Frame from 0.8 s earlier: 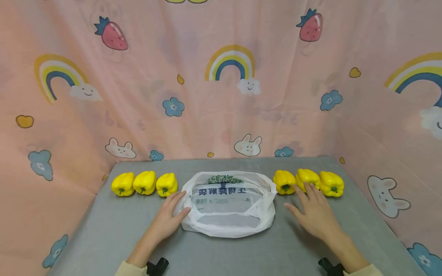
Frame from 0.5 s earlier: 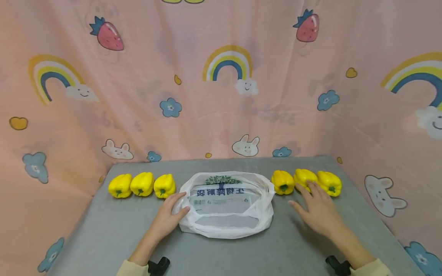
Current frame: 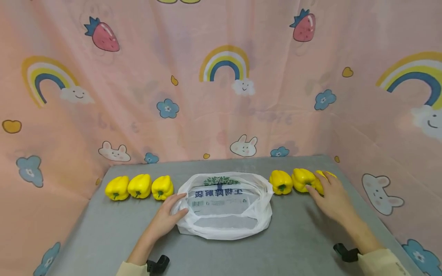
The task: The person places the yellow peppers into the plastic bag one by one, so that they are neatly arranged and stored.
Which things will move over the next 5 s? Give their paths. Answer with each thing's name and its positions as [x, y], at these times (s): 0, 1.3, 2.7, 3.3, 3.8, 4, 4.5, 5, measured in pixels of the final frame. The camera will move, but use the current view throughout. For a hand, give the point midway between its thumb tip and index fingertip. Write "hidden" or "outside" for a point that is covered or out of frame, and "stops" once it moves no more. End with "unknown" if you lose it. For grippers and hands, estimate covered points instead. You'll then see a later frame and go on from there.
yellow bell pepper: [326, 181] [325, 182] [311, 168] [290, 167] [274, 169] [267, 172] [252, 177] [236, 182]
right hand: [316, 178] [329, 172] [316, 160] [296, 161] [281, 162] [274, 164] [257, 170] [241, 175]

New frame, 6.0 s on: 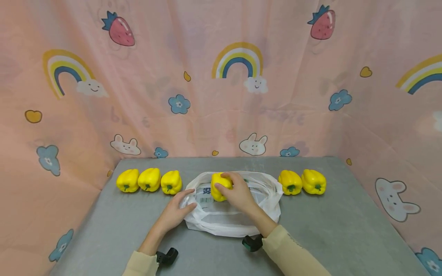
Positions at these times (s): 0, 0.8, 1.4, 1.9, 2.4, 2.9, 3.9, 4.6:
yellow bell pepper: [221, 187] [211, 190] stops
right hand: [225, 179] [215, 182] [213, 181] [218, 182] [229, 177] [246, 171] [289, 161] [315, 160]

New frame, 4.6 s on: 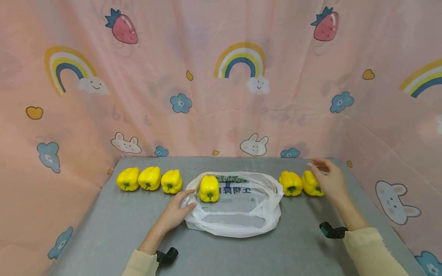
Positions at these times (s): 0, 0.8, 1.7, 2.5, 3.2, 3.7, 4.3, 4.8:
yellow bell pepper: [313, 183] [313, 183] [314, 185] [315, 182] [312, 174] [297, 170] [273, 172] [259, 175]
right hand: [316, 162] [323, 170] [317, 176] [321, 173] [319, 166] [303, 164] [279, 166] [264, 169]

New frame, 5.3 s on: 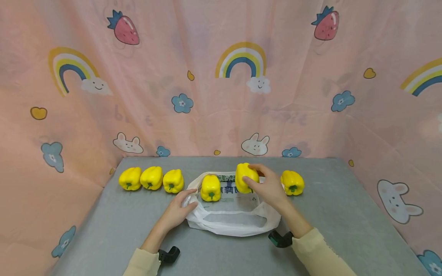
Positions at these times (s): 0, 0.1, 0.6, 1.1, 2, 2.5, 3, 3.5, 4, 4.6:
yellow bell pepper: [247, 178] [244, 179] [236, 184] [233, 188] stops
right hand: [251, 172] [249, 172] [240, 177] [237, 180] [234, 178] [239, 177] [253, 173] [269, 166] [287, 163] [300, 166]

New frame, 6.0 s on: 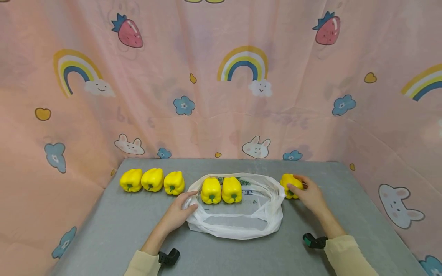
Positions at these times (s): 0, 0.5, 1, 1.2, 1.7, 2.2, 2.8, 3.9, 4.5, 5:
yellow bell pepper: [291, 186] [293, 185] [293, 179] [293, 177] [289, 172] [276, 172] [262, 178] [253, 189] stops
right hand: [297, 178] [298, 177] [300, 173] [300, 170] [297, 166] [284, 167] [269, 173] [257, 183] stops

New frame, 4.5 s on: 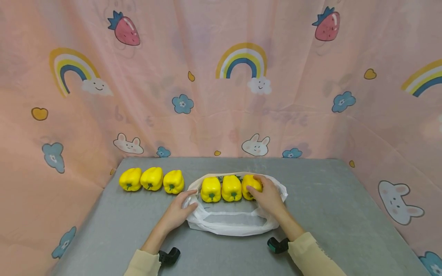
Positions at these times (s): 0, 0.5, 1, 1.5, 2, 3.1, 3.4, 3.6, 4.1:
right hand: [257, 180] [261, 181] [271, 179] [282, 181] [277, 187] [273, 192] stops

